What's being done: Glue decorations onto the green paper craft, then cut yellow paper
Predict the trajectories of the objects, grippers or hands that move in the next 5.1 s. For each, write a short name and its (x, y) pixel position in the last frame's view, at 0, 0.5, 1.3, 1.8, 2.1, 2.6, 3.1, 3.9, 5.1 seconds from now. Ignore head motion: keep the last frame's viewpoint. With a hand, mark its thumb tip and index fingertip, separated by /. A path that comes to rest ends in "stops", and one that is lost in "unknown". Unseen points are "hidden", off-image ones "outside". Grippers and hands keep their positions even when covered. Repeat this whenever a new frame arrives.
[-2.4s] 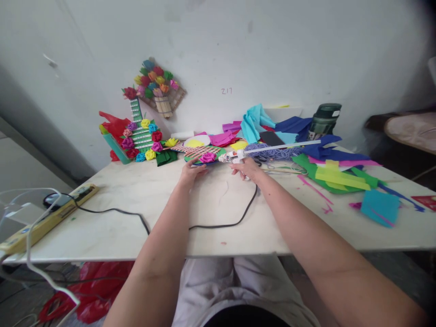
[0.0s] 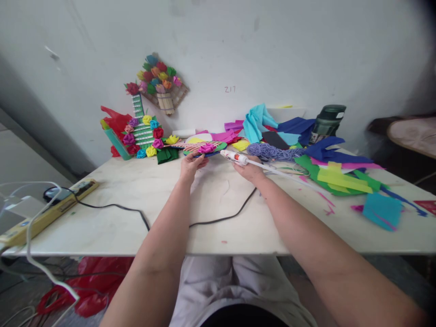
white hot glue gun: (236, 158) (237, 158) (244, 152) (240, 155) (239, 155) (237, 156) (235, 156) (236, 157) (241, 155)

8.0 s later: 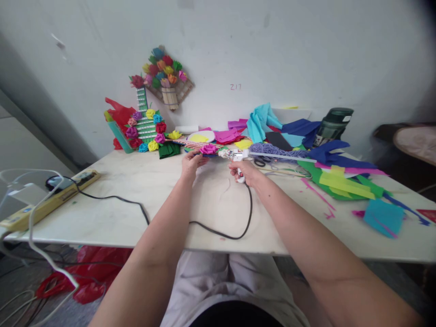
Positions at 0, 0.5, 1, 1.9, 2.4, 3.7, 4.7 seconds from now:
white hot glue gun: (236, 155) (236, 155) (239, 155) (246, 153) (250, 151) stops
left hand: (203, 155)/(202, 152) (202, 156)/(202, 152) (202, 155)/(201, 152) (203, 155)/(201, 151) (204, 153)/(203, 151) (216, 151)/(214, 149) (215, 151)/(214, 148)
right hand: (229, 166)/(231, 166) (229, 166)/(232, 167) (231, 165)/(234, 166) (238, 162)/(241, 162) (241, 160)/(244, 160) stops

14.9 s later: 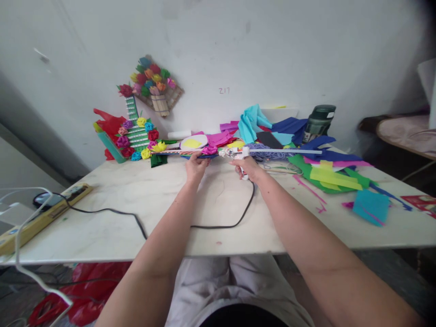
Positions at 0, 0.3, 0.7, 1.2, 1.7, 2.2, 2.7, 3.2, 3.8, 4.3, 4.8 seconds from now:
white hot glue gun: (237, 153) (237, 153) (236, 154) (235, 154) (238, 154) (240, 154) (249, 148) (236, 147) (230, 148) (240, 147) (244, 148)
left hand: (208, 159)/(204, 154) (208, 159)/(204, 154) (208, 160)/(204, 154) (207, 160)/(204, 154) (209, 161)/(206, 154) (208, 165)/(207, 160) (201, 157)/(200, 156) (228, 159)/(229, 168) (228, 165)/(229, 170) (205, 150)/(206, 157) (193, 174)/(194, 163)
right hand: (229, 163)/(236, 165) (229, 163)/(237, 166) (228, 163)/(236, 165) (229, 164)/(235, 165) (230, 164)/(236, 166) (234, 166)/(239, 167) (240, 155)/(243, 157) (237, 157)/(239, 152) (234, 155)/(236, 147) (240, 155)/(242, 152) (237, 155)/(238, 152)

